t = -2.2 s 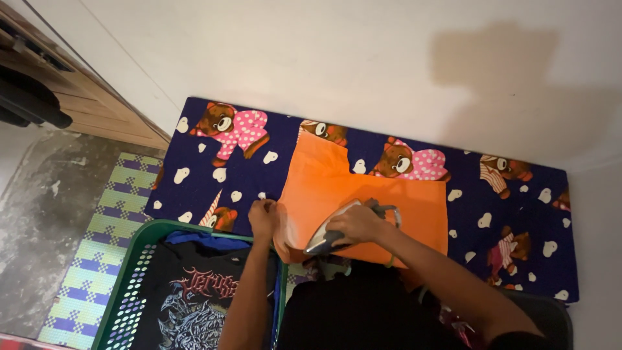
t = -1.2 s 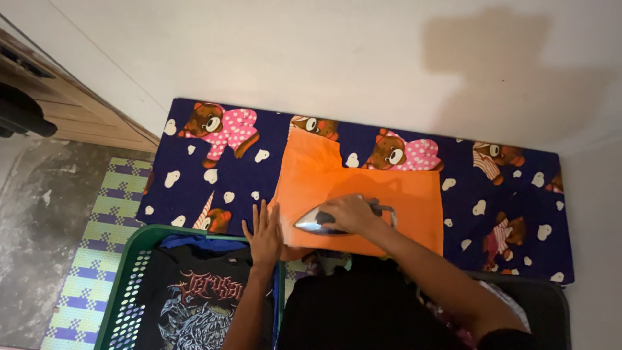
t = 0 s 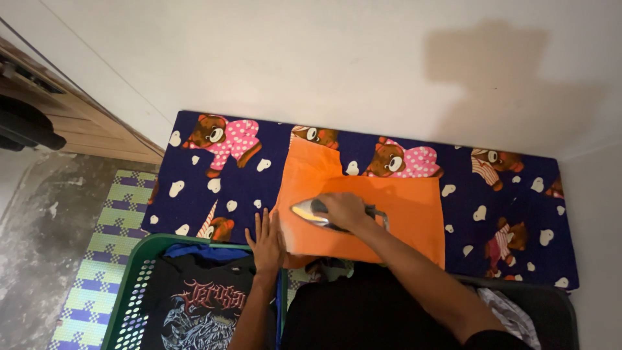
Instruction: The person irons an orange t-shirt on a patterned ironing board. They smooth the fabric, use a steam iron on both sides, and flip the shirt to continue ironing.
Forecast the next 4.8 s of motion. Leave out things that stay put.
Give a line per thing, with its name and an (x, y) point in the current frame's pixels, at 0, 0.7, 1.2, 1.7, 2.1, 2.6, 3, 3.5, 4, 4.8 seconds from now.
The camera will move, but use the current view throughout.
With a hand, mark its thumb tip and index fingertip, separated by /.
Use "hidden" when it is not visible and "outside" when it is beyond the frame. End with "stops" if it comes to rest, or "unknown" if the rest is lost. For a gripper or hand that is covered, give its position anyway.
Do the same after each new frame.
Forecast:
steam iron: (332, 214) (328, 209) (330, 203) (368, 209) (407, 207) (388, 204) (386, 200) (393, 198) (378, 201) (385, 232)
left hand: (278, 232)/(274, 211) (279, 233)/(274, 212) (279, 233)/(273, 212) (275, 233)/(272, 212) (275, 233)/(271, 212) (315, 211)/(309, 190) (314, 212)/(306, 191) (314, 212)/(304, 191) (313, 212)/(304, 191) (319, 218)/(313, 195)
right hand: (315, 217)/(320, 202) (312, 209)/(318, 197) (311, 201)/(322, 190) (351, 203)/(359, 192) (392, 201)/(400, 190) (373, 202)/(379, 189) (370, 197)/(375, 183) (376, 196)/(378, 182) (362, 202)/(365, 187) (366, 237)/(371, 222)

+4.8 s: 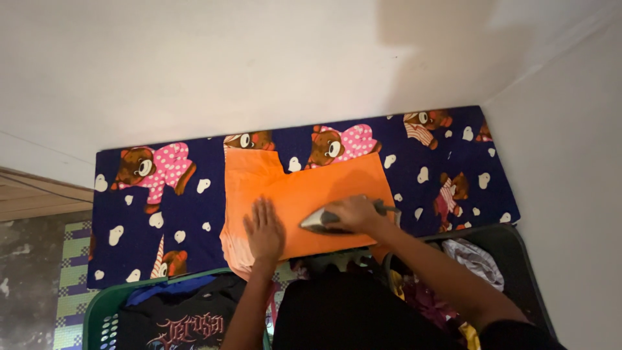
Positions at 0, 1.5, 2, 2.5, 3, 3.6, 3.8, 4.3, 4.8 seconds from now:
steam iron: (342, 218) (356, 202) (361, 217) (352, 200) (349, 192) (348, 194) (335, 200) (325, 200) (331, 198)
left hand: (279, 222)/(266, 201) (283, 224)/(269, 205) (284, 224)/(269, 204) (283, 224)/(268, 205) (285, 226)/(268, 208) (273, 218)/(264, 207) (268, 208)/(259, 197) (270, 168)/(274, 150) (271, 160)/(272, 152)
right hand: (326, 228)/(327, 212) (340, 207)/(342, 191) (345, 226)/(345, 209) (334, 198)/(340, 186) (331, 192)/(339, 181) (332, 197)/(334, 184) (319, 205)/(319, 192) (307, 199)/(312, 184) (316, 202)/(319, 188)

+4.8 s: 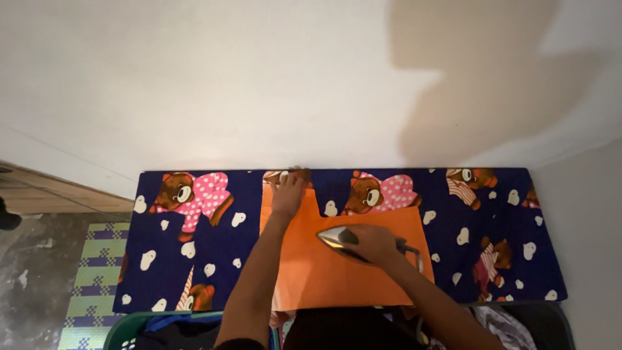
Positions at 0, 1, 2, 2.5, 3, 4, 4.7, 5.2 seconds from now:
steam iron: (360, 244) (368, 244) (331, 238) (295, 196) (278, 198) (284, 198) (277, 201) (277, 202)
left hand: (301, 190)/(302, 183) (305, 221)/(312, 202) (274, 232)/(260, 213) (279, 241)/(269, 226) stops
right hand: (344, 246)/(348, 230) (351, 243)/(356, 229) (314, 235)/(317, 221) (279, 198)/(281, 182) (262, 204)/(262, 189) (268, 207)/(266, 192) (261, 207)/(259, 192) (261, 207)/(262, 194)

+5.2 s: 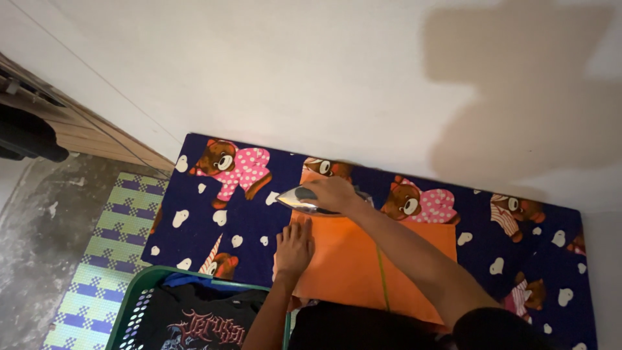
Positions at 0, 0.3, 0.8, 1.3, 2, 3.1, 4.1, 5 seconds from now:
steam iron: (319, 200) (308, 197) (319, 197) (319, 197) (319, 186) (324, 198) (323, 189) (360, 249)
left hand: (310, 239)/(307, 220) (310, 239)/(307, 219) (310, 238)/(308, 218) (308, 238)/(306, 218) (309, 238)/(307, 217) (310, 239)/(305, 217) (309, 238)/(304, 217) (297, 250)/(293, 229)
right hand: (302, 201)/(305, 189) (291, 196)/(296, 184) (302, 198)/(305, 185) (302, 199)/(303, 184) (304, 183)/(308, 166) (306, 200)/(308, 185) (306, 187)/(309, 170) (347, 249)/(352, 232)

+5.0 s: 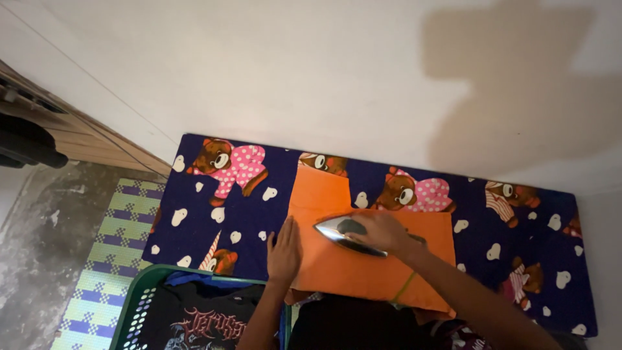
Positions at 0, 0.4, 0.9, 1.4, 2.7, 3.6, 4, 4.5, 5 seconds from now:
steam iron: (360, 235) (354, 235) (346, 234) (348, 268) (406, 266) (420, 286) (422, 252) (420, 275) (426, 250)
left hand: (298, 242)/(293, 221) (291, 248)/(284, 226) (282, 247)/(276, 238) (277, 246)/(273, 238) (309, 258)/(305, 236) stops
right hand: (347, 236)/(351, 220) (339, 234)/(345, 220) (329, 231)/(334, 216) (336, 280)/(335, 263) (396, 259)/(405, 244) (412, 286)/(413, 266) (414, 243)/(423, 232) (410, 275)/(411, 256) (420, 240)/(431, 230)

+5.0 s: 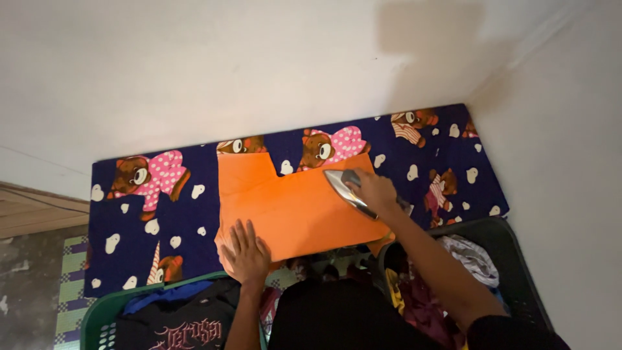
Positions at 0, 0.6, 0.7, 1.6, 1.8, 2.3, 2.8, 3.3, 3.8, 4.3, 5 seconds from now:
steam iron: (360, 192) (346, 209) (360, 199) (437, 184) stops
left hand: (257, 239)/(247, 221) (256, 238)/(246, 220) (256, 238)/(246, 221) (257, 239)/(247, 222) (257, 239)/(248, 221) (257, 240)/(246, 222) (256, 238)/(246, 220) (226, 265)/(207, 261) (237, 271)/(220, 272) (249, 275)/(243, 282) (237, 277)/(232, 275)
right hand: (346, 185)/(354, 172) (343, 206)/(346, 191) (365, 194)/(370, 182) (472, 186)/(456, 177) (470, 197)/(452, 183) (470, 195)/(451, 190) (461, 218)/(464, 218) (388, 226)/(397, 223) (386, 224)/(394, 222) (385, 222)/(389, 223) (379, 211)/(381, 212)

